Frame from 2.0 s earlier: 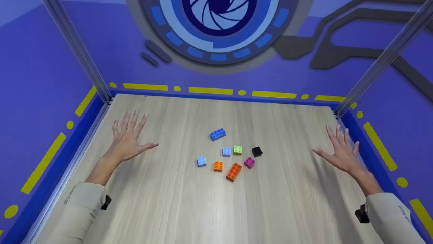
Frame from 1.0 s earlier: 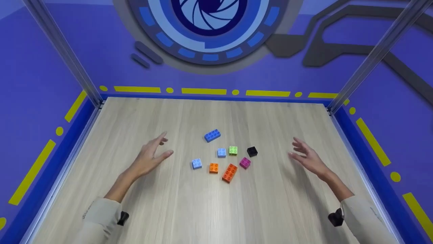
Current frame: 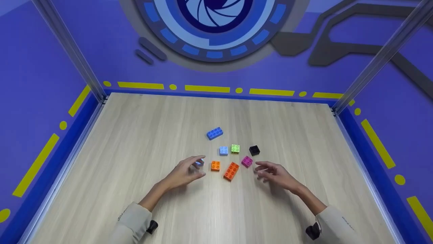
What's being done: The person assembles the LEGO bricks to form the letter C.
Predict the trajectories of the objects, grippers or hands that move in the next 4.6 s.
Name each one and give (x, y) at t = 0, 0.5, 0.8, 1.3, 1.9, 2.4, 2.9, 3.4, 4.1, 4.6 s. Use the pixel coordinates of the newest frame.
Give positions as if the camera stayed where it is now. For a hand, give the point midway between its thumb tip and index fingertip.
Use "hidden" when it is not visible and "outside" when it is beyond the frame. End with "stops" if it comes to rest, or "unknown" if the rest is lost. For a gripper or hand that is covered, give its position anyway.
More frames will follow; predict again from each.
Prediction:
left hand: (208, 167) (223, 175) (227, 177) stops
right hand: (260, 170) (249, 171) (244, 170) (243, 174) (240, 179) (247, 166) (258, 151) (256, 153) (258, 155) (256, 162)

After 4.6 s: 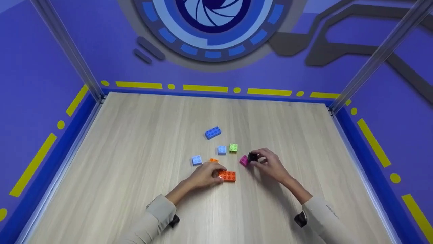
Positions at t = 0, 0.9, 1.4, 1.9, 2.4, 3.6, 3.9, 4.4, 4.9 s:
black square brick: (253, 157) (238, 173) stops
light blue square brick: (196, 160) (196, 160) (196, 160) (196, 160) (196, 160) (196, 160) (196, 159) (198, 159) (213, 166)
left hand: (228, 178) (227, 178) (227, 179) (227, 178) (227, 179) (210, 162) (203, 160) (203, 161) (217, 169)
right hand: (253, 161) (239, 176) (236, 178) (237, 178) (237, 178) (233, 179) stops

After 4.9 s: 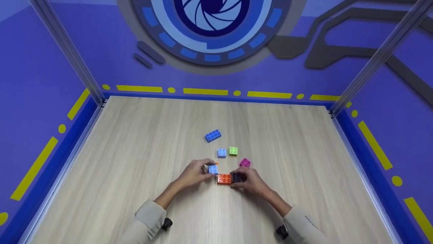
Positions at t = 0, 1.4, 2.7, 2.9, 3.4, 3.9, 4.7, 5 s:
light blue square brick: (213, 169) (218, 177) (217, 177) (218, 177) (217, 177) (218, 177) stops
orange square brick: (216, 164) (216, 164) (216, 164) (216, 164) (213, 165) (209, 160) (214, 172) (217, 174)
left hand: (217, 173) (222, 179) (212, 167) (213, 168) (216, 169) (213, 164) (217, 175) (219, 177)

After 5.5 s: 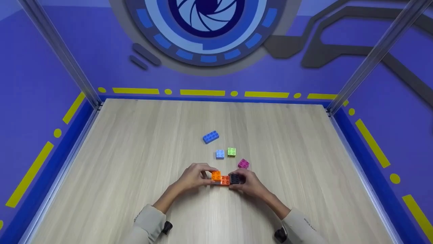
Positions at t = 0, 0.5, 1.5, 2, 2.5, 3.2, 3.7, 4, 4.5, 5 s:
light blue square brick: (220, 155) (220, 155) (220, 155) (220, 155) (220, 155) (220, 156) (216, 156) (212, 157) (213, 169) (214, 172)
left hand: (219, 179) (220, 180) (221, 182) (220, 176) (218, 156) (223, 159) (218, 160) (215, 161) (216, 173) (216, 176)

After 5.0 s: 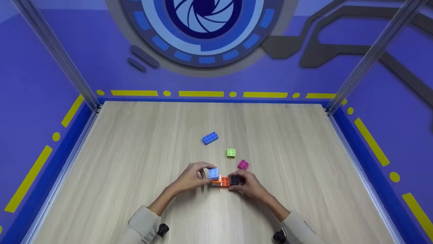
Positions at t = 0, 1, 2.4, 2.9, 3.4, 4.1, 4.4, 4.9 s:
lime green square brick: (231, 153) (231, 153) (231, 153) (231, 153) (231, 153) (231, 153) (228, 155) (216, 159)
left hand: (216, 177) (221, 179) (222, 181) (220, 181) (219, 160) (237, 157) (233, 160) (221, 162)

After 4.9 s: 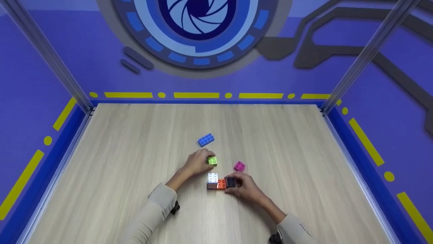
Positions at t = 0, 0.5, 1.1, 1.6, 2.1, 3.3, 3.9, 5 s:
lime green square brick: (212, 161) (206, 158) (211, 170) (213, 175) (213, 175) (217, 176) (213, 175) (213, 175)
left hand: (217, 164) (211, 161) (216, 174) (217, 179) (218, 179) (221, 181) (218, 181) (216, 185)

